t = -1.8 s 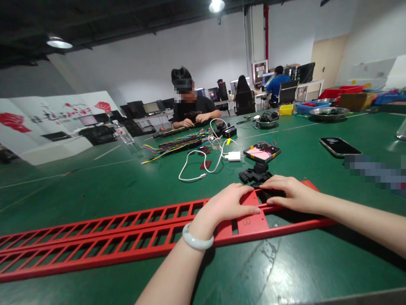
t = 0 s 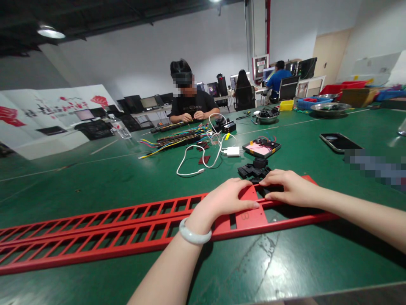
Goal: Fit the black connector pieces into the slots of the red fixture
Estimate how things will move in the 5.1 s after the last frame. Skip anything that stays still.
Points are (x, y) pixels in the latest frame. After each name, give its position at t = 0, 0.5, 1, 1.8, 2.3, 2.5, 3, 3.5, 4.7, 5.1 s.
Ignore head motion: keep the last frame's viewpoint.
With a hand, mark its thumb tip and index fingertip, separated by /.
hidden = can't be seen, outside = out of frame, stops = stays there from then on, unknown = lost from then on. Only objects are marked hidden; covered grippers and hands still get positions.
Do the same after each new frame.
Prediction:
black connector piece: hidden hidden hidden hidden hidden hidden hidden (266, 168) (274, 161) (274, 162)
right hand: (269, 197)/(259, 189) (270, 196)/(260, 192) (272, 196)/(261, 191) (265, 175)/(257, 170) (269, 175)/(265, 175) (268, 177)/(261, 174) (268, 184)/(259, 183) (267, 176)/(265, 176) (273, 169)/(275, 156) (272, 171)/(272, 157)

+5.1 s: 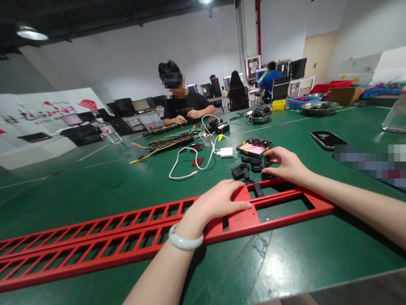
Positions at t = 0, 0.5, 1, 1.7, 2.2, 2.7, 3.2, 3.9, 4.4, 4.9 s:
black connector piece: (266, 163) (265, 176) (265, 184) (265, 186) stops
right hand: (264, 171)/(264, 158) (266, 186)/(259, 170) (267, 192)/(259, 176) (268, 195)/(259, 179) (267, 197)/(258, 182) (266, 196)/(259, 183) (266, 196)/(259, 183) (266, 197)/(259, 183) (270, 196)/(261, 183) (270, 196)/(262, 185)

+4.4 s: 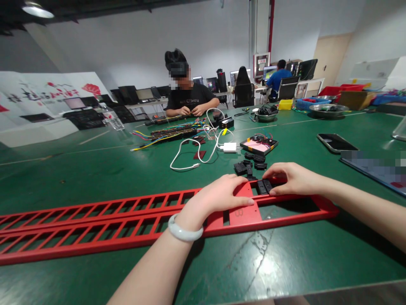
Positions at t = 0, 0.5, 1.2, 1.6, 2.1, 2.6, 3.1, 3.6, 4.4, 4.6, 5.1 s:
black connector piece: hidden hidden hidden hidden hidden hidden (269, 163) (267, 162) (279, 153) (279, 153) (277, 164)
right hand: (273, 194)/(263, 181) (272, 194)/(264, 182) (272, 194)/(264, 183) (271, 194)/(264, 182) (273, 196)/(261, 183) (274, 173)/(273, 166) (264, 169)/(263, 164) (265, 166)/(264, 162) (277, 149)/(280, 147) (277, 147)/(279, 147) (281, 169)/(271, 159)

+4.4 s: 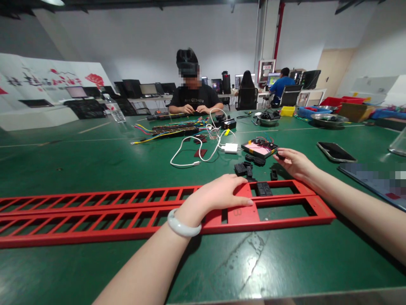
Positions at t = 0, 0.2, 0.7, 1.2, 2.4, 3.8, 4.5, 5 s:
black connector piece: (279, 157) (280, 157) (278, 167) (274, 181) (274, 185) stops
right hand: (278, 153)/(281, 151) (278, 151)/(280, 151) (281, 172)/(272, 162) (278, 190)/(269, 176) (280, 195)/(269, 179) (278, 195)/(270, 182) stops

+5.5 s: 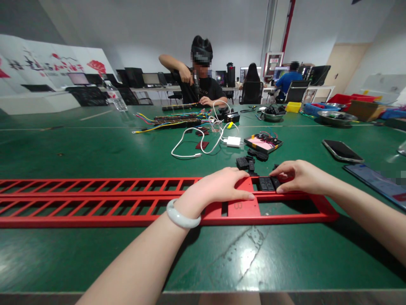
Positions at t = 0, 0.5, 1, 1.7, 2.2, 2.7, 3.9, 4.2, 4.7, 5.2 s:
black connector piece: hidden hidden hidden hidden hidden hidden (264, 161) (283, 175) (281, 180) (281, 181)
right hand: (280, 192)/(270, 178) (279, 191)/(270, 178) (278, 191)/(269, 178) (281, 192)/(270, 178) (281, 190)/(272, 179) (279, 191)/(274, 182) (266, 169)/(261, 158) (289, 182)/(278, 170) (287, 191)/(276, 176) (287, 189)/(275, 176)

